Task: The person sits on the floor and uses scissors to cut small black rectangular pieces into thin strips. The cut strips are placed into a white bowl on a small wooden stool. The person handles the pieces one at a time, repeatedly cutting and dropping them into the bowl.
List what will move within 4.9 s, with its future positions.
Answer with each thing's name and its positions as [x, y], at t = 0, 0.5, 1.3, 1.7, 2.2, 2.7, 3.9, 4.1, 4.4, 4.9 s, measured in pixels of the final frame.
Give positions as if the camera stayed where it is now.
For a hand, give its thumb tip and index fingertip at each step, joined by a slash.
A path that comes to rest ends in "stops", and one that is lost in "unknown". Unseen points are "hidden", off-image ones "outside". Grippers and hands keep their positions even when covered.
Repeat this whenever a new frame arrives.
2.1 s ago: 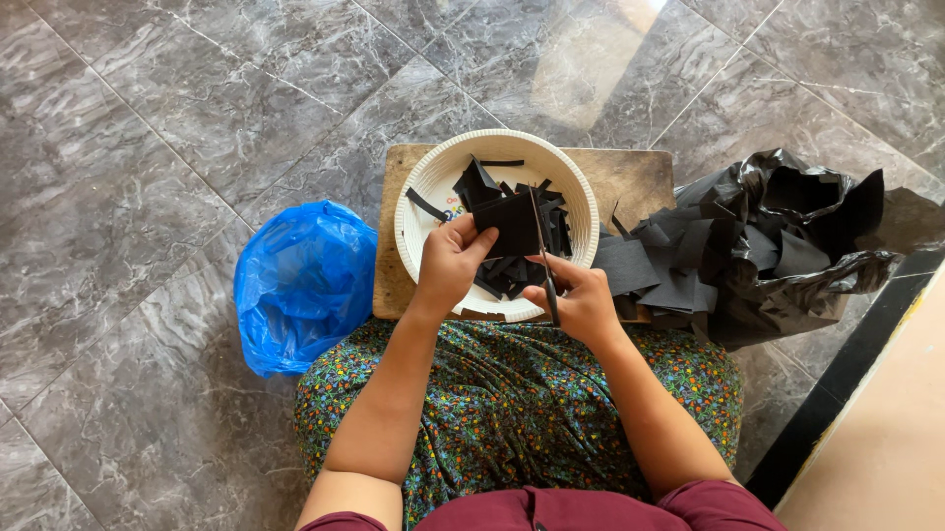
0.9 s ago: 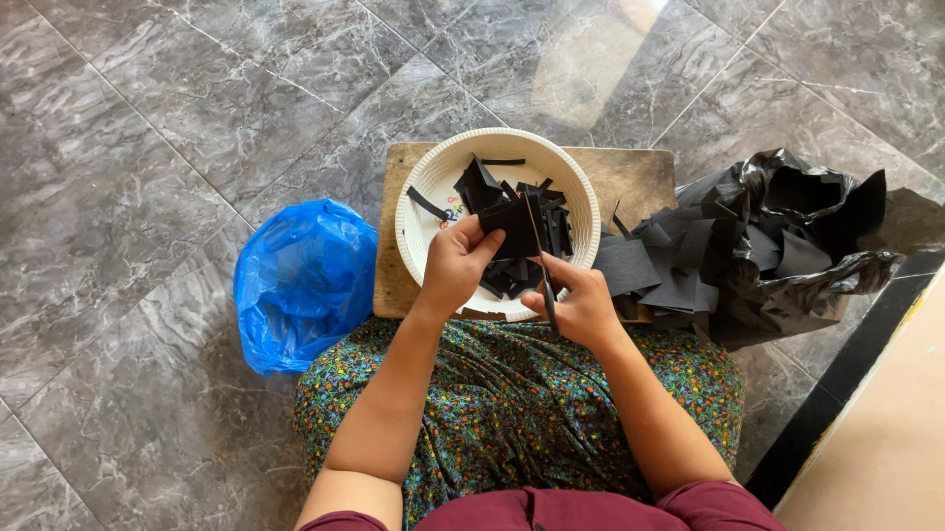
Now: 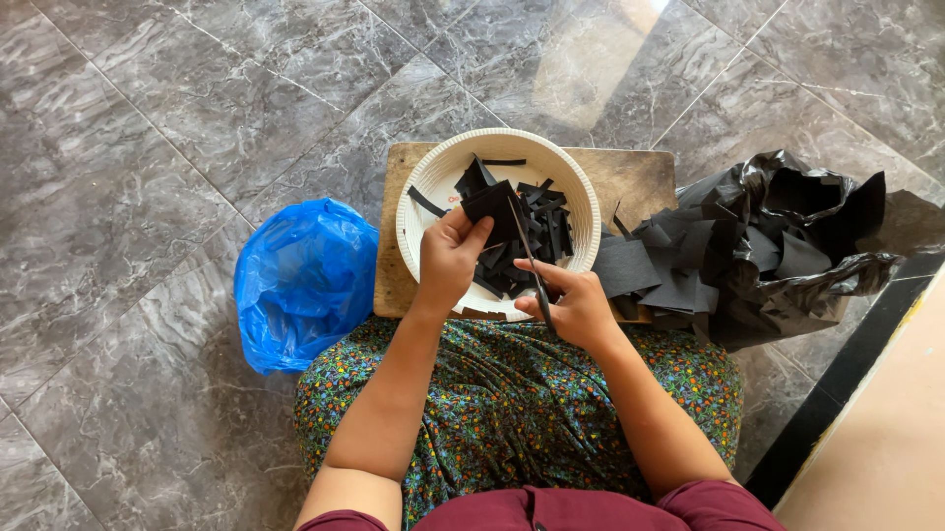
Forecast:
black rectangular piece: [492, 212] [505, 227] [492, 216] [503, 226] [495, 218] [490, 214] [476, 208] [491, 217] [488, 211] [508, 228]
left hand: [488, 221]/[497, 205] [503, 233]/[511, 220] [495, 225]/[500, 218] [506, 234]/[513, 226] [494, 227]/[494, 217] [498, 226]/[498, 216] [481, 216]/[481, 207] [496, 224]/[497, 214] [486, 219]/[486, 211] [512, 235]/[513, 233]

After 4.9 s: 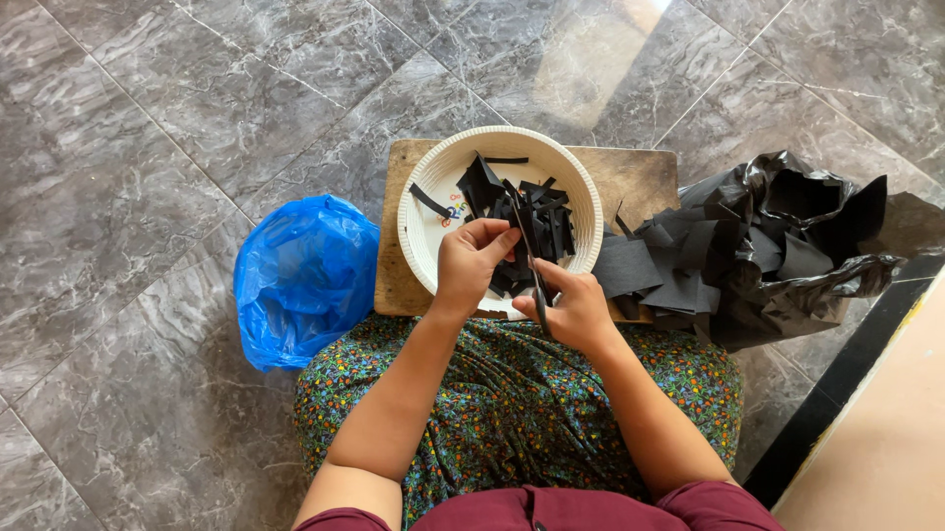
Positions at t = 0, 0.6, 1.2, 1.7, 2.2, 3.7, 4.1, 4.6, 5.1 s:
black-handled scissors: [533, 265] [576, 237] [588, 235] [543, 275] [546, 266] [540, 268] [545, 265] [538, 274] [537, 268]
black rectangular piece: [480, 184] [480, 184] [482, 172] [507, 208] [510, 211] [505, 216] [513, 224] [497, 207] [498, 211]
left hand: [514, 233]/[515, 231] [476, 208]/[464, 184] [477, 190]/[464, 186] [493, 210]/[490, 196] [499, 211]/[498, 197] [505, 213]/[486, 174] [516, 220]/[499, 180] [499, 206]/[477, 179] [503, 210]/[478, 180]
right hand: [514, 302]/[532, 260] [549, 266]/[563, 231] [559, 262]/[568, 230] [525, 307]/[526, 257] [528, 299]/[531, 260] [522, 305]/[525, 259] [524, 298]/[529, 262] [520, 311]/[522, 257] [521, 306]/[524, 265]

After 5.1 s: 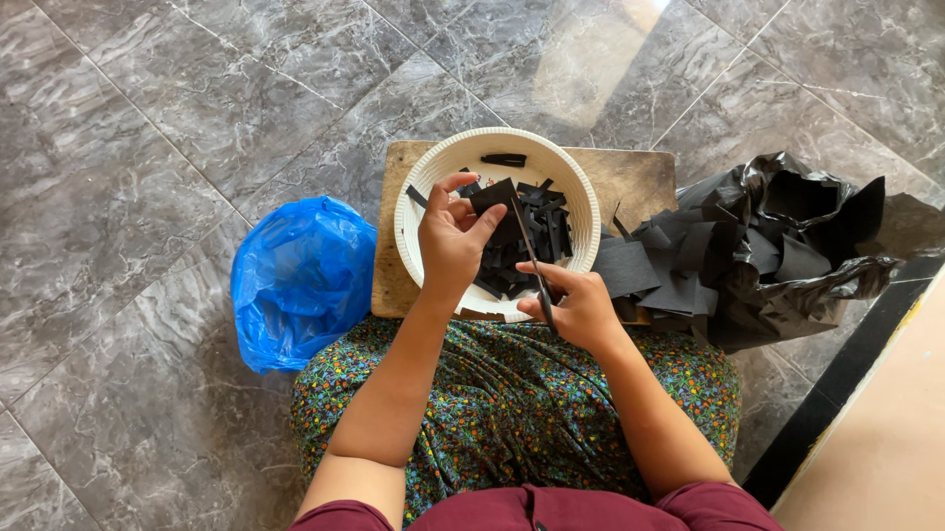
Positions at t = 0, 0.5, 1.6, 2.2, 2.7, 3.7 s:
left hand: [500, 209]/[476, 180] [515, 220]/[497, 187] [496, 207]/[489, 194] [500, 210]/[496, 198] [507, 219]/[507, 205] [495, 207]/[498, 195]

